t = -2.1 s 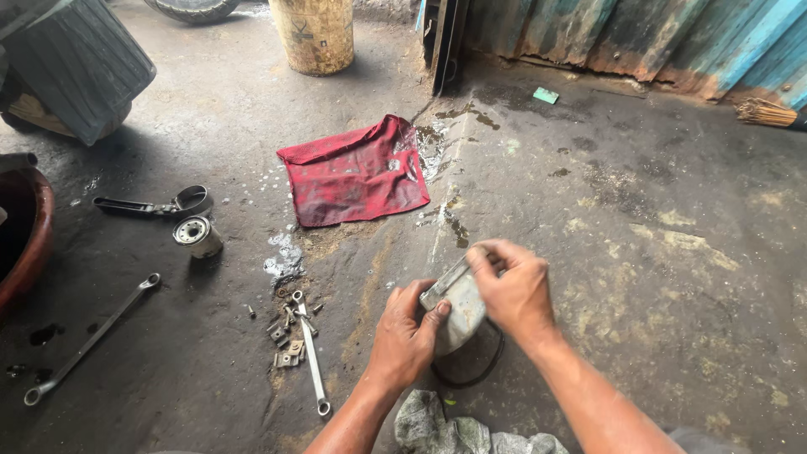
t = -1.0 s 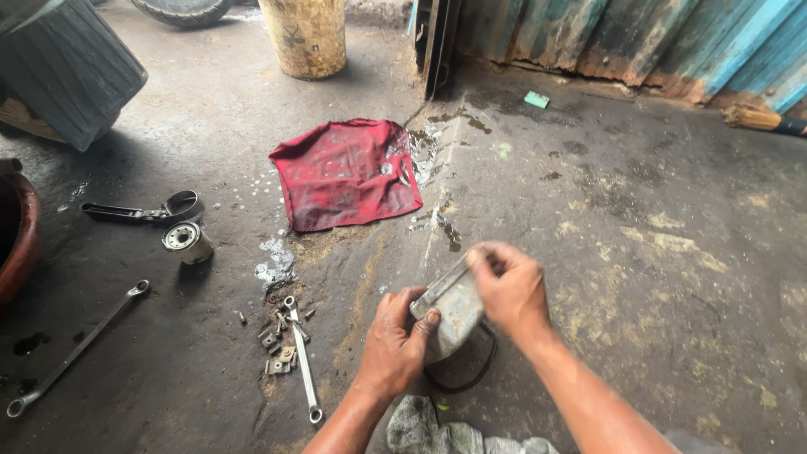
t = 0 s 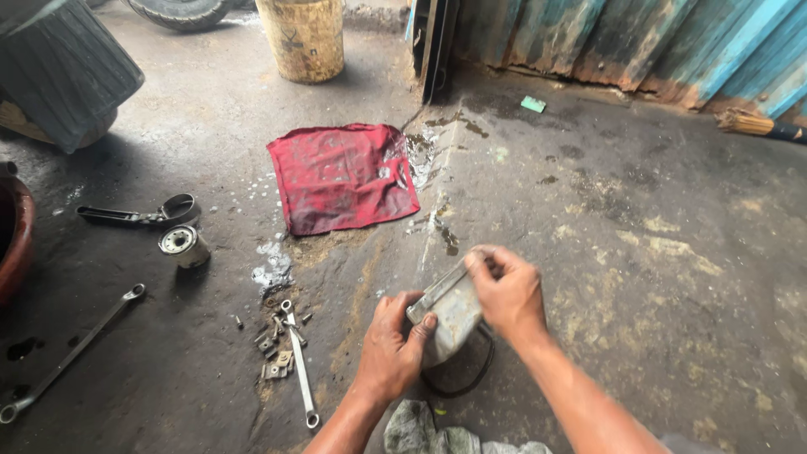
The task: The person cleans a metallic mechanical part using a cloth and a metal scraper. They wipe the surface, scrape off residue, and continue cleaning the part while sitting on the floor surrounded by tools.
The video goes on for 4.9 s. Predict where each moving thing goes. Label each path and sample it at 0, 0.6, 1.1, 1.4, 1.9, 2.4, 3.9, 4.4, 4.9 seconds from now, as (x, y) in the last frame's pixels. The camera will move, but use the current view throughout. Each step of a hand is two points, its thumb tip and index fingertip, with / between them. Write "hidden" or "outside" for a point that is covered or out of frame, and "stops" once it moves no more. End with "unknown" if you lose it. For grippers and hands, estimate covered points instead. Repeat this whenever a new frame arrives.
grey metal housing with black cable: (449, 315) (449, 308) (427, 293) (430, 314) (436, 325) (437, 318) (415, 340) (453, 311) (409, 344)
dirty grey-white rag: (441, 436) (441, 436) (462, 440) (510, 313) (452, 278) (491, 241) (427, 284) (403, 274) (437, 275)
small metal scraper blade: (485, 265) (512, 300) (503, 354) stops
left hand: (433, 317)/(423, 297) (422, 306)/(409, 289) (395, 282)/(394, 282) (399, 277)/(400, 304) (414, 286)/(407, 315) (394, 287)/(400, 312) (384, 282)/(405, 313) (394, 308)/(403, 298) (382, 284)/(403, 306)
right hand: (470, 260)/(472, 256) (505, 294)/(517, 289) (492, 453)/(464, 430) (524, 312)/(498, 289) (460, 278)/(460, 268) (503, 268)/(509, 258) (439, 304)/(433, 275) (420, 332)/(412, 305) (440, 323)/(439, 307)

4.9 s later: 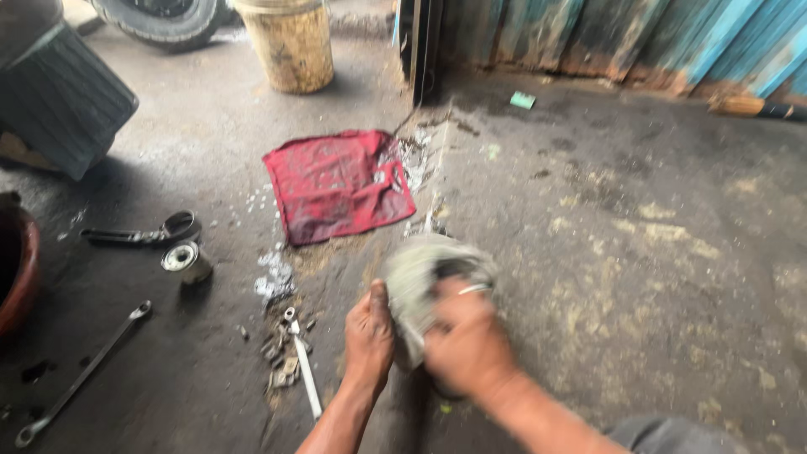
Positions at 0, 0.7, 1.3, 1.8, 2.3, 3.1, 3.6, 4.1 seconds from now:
grey metal housing with black cable: (407, 347) (465, 294) (467, 288) (421, 331) (416, 312) (429, 335) (446, 325) (448, 326)
dirty grey-white rag: (426, 277) (401, 253) (409, 254) (427, 263) (523, 280) (541, 266) stops
small metal scraper blade: (501, 350) (501, 350) (501, 350) (501, 350) (501, 350) (492, 287) (475, 288) (468, 294)
left hand: (377, 289)/(399, 309) (386, 293)/(410, 302) (405, 311)/(416, 303) (380, 290)/(401, 317) (359, 289)/(379, 309) (379, 284)/(380, 311) (477, 374)/(434, 273) (469, 373)/(434, 283)
right hand: (435, 324)/(433, 308) (418, 314)/(418, 299) (411, 332)/(409, 311) (438, 295)/(438, 273) (530, 301)/(536, 279) (491, 296)/(486, 286) (479, 283)/(485, 275) (472, 284)/(477, 281)

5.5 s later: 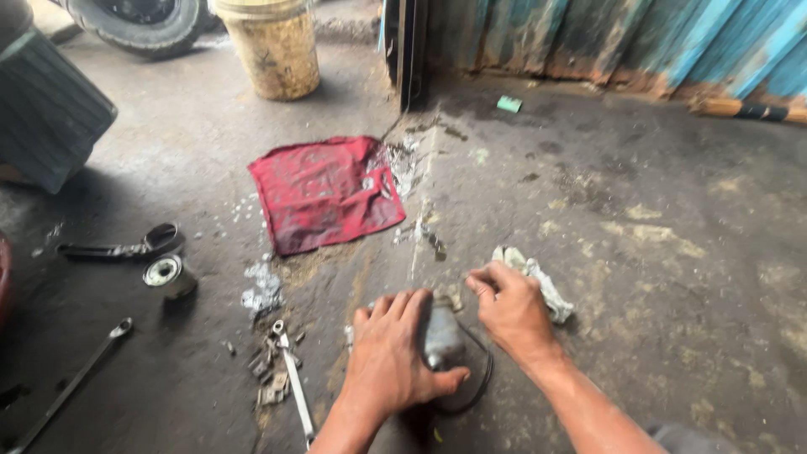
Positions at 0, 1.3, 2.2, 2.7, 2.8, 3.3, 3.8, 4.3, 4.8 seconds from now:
small metal scraper blade: (465, 282) (461, 295) (477, 265) (465, 284) (463, 283) stops
right hand: (473, 279)/(476, 275) (466, 278)/(469, 279) (487, 259)/(483, 259) (463, 289)/(462, 275) (463, 288)/(462, 277) stops

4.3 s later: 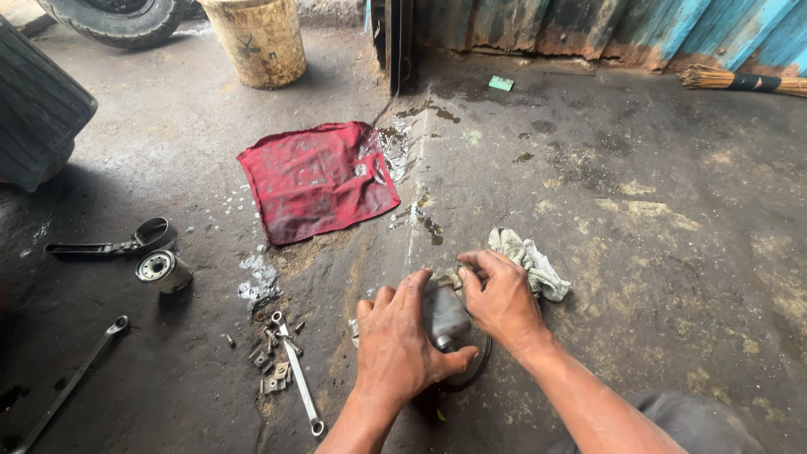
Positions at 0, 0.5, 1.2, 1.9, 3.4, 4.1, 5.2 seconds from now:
left hand: (469, 358)/(423, 271) (469, 361)/(418, 270) (478, 367)/(420, 273) (474, 366)/(421, 271) (481, 375)/(423, 274) (482, 373)/(424, 273) (468, 364)/(426, 274)
right hand: (464, 274)/(462, 262) (458, 274)/(460, 264) (452, 270)/(454, 264) (444, 270)/(446, 263) (453, 273)/(452, 269) (459, 267)/(458, 262) (471, 245)/(466, 242)

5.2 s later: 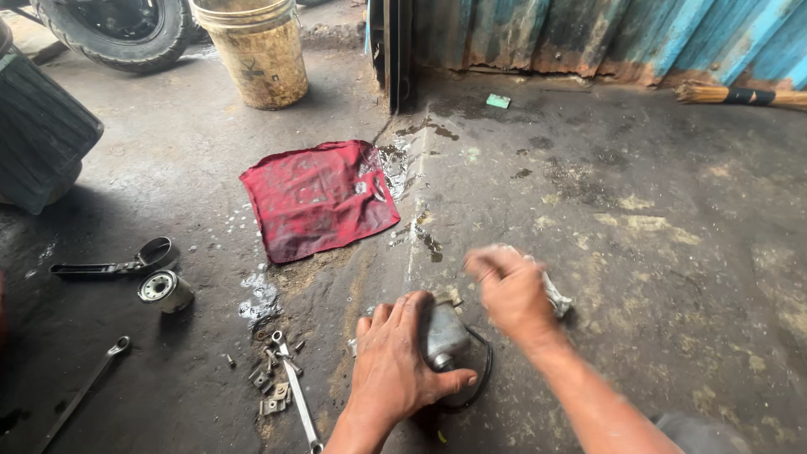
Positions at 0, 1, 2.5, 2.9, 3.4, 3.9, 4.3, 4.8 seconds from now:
small metal scraper blade: hidden (468, 252) (457, 293) (461, 291) (465, 288) (458, 293) stops
left hand: (470, 383)/(426, 292) (478, 390)/(425, 293) (476, 390)/(424, 294) (480, 391)/(426, 293) stops
right hand: (471, 262)/(466, 259) (473, 252)/(466, 249) (457, 281)/(451, 275) (449, 275)/(448, 269) (465, 288)/(463, 271) (459, 298)/(460, 289) stops

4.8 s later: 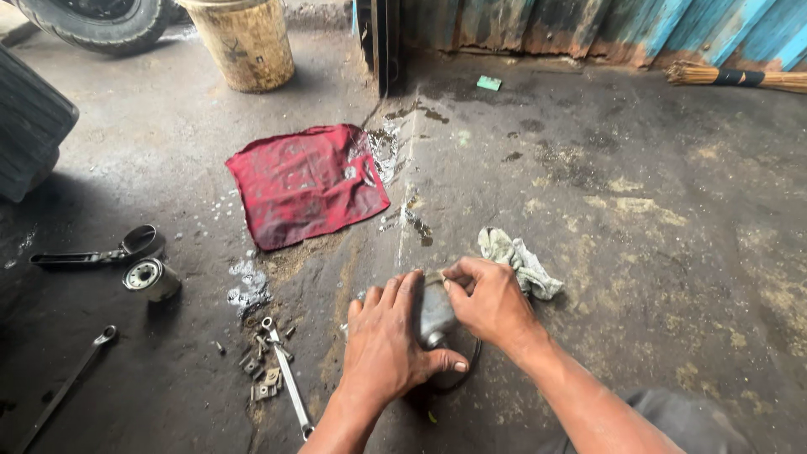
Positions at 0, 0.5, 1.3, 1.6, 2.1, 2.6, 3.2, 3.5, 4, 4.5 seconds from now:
small metal scraper blade: (444, 276) (440, 276) (444, 275) (443, 275) (442, 274) (442, 275) (470, 251) (482, 239) (451, 292) (447, 283)
left hand: (467, 374)/(412, 272) (466, 374)/(411, 274) (468, 372)/(414, 269) (466, 374)/(412, 269) (468, 374)/(411, 273) (471, 368)/(412, 267) (467, 373)/(411, 271) (459, 366)/(400, 260) (458, 367)/(407, 274) (452, 355)/(406, 274)
right hand: (448, 282)/(447, 274) (443, 275)/(442, 269) (446, 270)/(446, 264) (444, 271)/(442, 264) (446, 269)/(445, 262) (447, 278)/(446, 270) (460, 261)/(457, 254) (474, 246)/(472, 238) (456, 299)/(459, 294) (453, 289)/(456, 283)

